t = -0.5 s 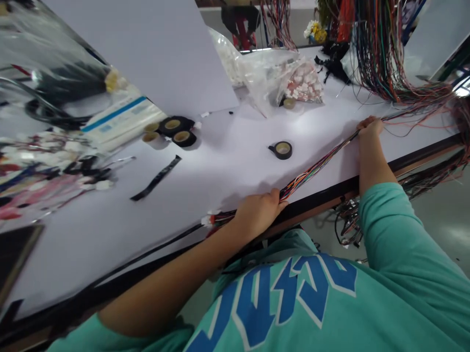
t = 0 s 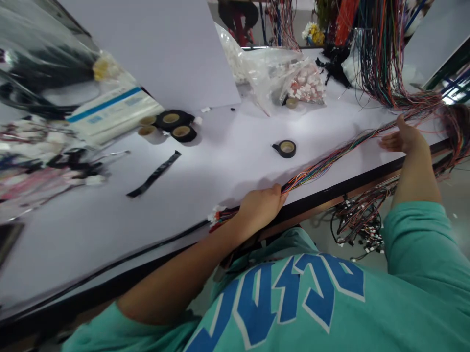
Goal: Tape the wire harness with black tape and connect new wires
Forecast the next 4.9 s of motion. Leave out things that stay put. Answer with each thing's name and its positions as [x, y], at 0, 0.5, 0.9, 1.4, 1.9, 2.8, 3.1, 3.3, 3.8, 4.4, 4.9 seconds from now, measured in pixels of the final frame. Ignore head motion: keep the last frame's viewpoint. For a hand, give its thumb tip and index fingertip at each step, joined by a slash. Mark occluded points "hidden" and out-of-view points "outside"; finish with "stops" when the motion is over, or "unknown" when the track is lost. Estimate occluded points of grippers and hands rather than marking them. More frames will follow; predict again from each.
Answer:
multicolored wire harness with white connectors: [288, 187] [277, 186] [279, 182] [280, 185] [277, 178] [282, 188] [279, 152] [279, 124] [288, 120] [284, 144] [276, 148]
left hand: [284, 195]/[275, 195] [279, 190]/[273, 201] [281, 188]/[276, 195] [281, 193]/[276, 196] [277, 182]/[272, 189] [285, 198]/[283, 200] [283, 163]/[280, 164] [286, 135]/[288, 135] [291, 131]/[292, 131] [283, 155]/[282, 156] [279, 157]/[273, 160]
right hand: [400, 116]/[384, 135] [274, 190]/[279, 185] [297, 169]/[297, 172] [304, 162]/[303, 164] [325, 159]/[323, 156] [324, 152]/[320, 149] [314, 155]/[312, 141] [307, 188]/[301, 179] [250, 191]/[254, 202] [215, 220]/[223, 225] [200, 301]/[213, 286]

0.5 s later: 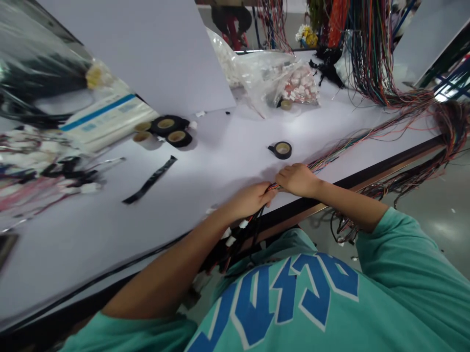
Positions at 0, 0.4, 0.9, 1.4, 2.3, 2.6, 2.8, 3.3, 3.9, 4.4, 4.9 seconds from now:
multicolored wire harness with white connectors: [273, 187] [275, 182] [276, 185] [273, 179] [279, 188] [274, 153] [274, 125] [282, 121] [279, 145] [271, 149] [282, 167]
left hand: [275, 190]/[270, 202] [277, 189]/[273, 196] [277, 193]/[273, 196] [273, 182]/[269, 190] [281, 198]/[280, 200] [278, 163]/[276, 165] [280, 136]/[282, 135] [286, 131]/[286, 131] [278, 156]/[278, 157] [275, 158]/[269, 161] [275, 181]/[271, 185]
right hand: [271, 190]/[275, 185] [293, 169]/[293, 172] [300, 162]/[300, 163] [321, 158]/[319, 155] [320, 152]/[316, 149] [309, 154]/[307, 140] [302, 187]/[296, 178] [246, 192]/[251, 203] [212, 223]/[220, 228] [198, 303]/[211, 288] [287, 140]/[284, 150]

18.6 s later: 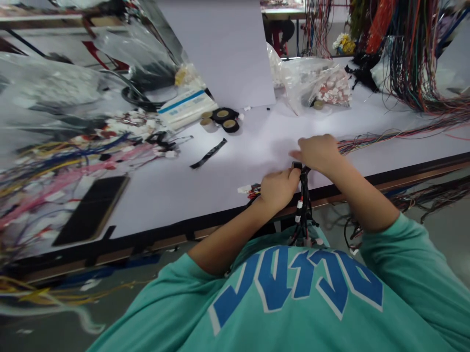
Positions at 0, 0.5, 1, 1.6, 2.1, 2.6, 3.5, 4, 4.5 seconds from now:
black tape roll: [299, 161] [293, 155] [316, 174] [304, 177] [287, 172] [289, 185] [308, 182] [318, 180] [297, 172]
left hand: [294, 178]/[294, 175] [293, 177]/[289, 168] [298, 175]/[302, 175] [295, 179]/[297, 167] [295, 187]/[298, 170] [288, 188]/[290, 188] [298, 184]/[295, 184] [299, 180]/[295, 181] [296, 174]/[297, 183]
right hand: [293, 154]/[300, 154] [287, 157]/[288, 142] [312, 175]/[309, 176] [302, 171]/[308, 175] [301, 186]/[303, 180] [301, 187]/[305, 184] [293, 202]/[291, 187] [313, 179]/[309, 176] [301, 176]/[295, 171]

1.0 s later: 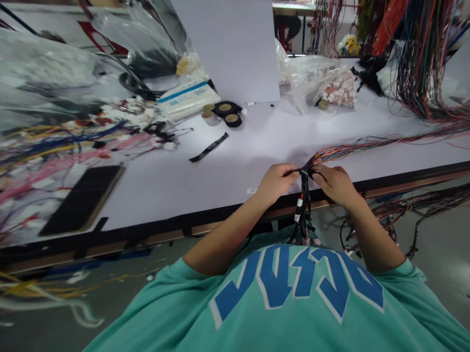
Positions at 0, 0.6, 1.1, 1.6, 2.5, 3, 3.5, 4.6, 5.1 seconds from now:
multicolored wire harness with white connectors: [308, 166] [309, 165] [313, 170] [310, 172] [310, 168] [310, 169] [309, 170] [302, 157] [302, 160]
black tape roll: [317, 175] [305, 177] [288, 172] [291, 184] [309, 182] [319, 181] [299, 172] hidden [306, 176]
left hand: [300, 175]/[304, 175] [297, 179]/[299, 166] [296, 187]/[300, 170] [289, 188]/[291, 188] [300, 184]/[297, 184] [301, 180]/[297, 181] [298, 174]/[299, 183] [297, 164]/[299, 169] [300, 165]/[298, 173]
right hand: [313, 176]/[311, 176] [304, 171]/[310, 175] [303, 186]/[304, 181] [303, 187]/[306, 185] [295, 203]/[293, 187] [314, 179]/[310, 176] [302, 176]/[297, 170] unknown

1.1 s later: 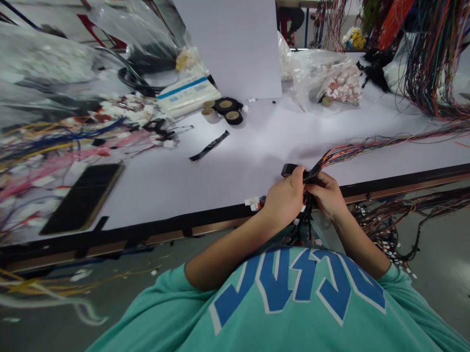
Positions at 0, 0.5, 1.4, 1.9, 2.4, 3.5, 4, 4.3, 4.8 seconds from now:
multicolored wire harness with white connectors: [316, 170] [313, 171] [314, 167] [313, 169] [312, 169] [305, 156] stops
black tape roll: [291, 171] [293, 184] [312, 182] [322, 181] [302, 172] hidden [309, 176] [290, 161] [288, 161]
left hand: [299, 187]/[302, 169] [291, 188]/[293, 188] [303, 185]/[300, 184] [304, 180]/[300, 181] [301, 174]/[301, 183] [300, 163]/[301, 168] [303, 165]/[301, 173] [306, 167]/[307, 171] [309, 167]/[306, 168]
right hand: [306, 187]/[307, 181] [305, 187]/[309, 185] [297, 204]/[295, 187] [317, 180]/[313, 176] [305, 176]/[299, 170] unknown

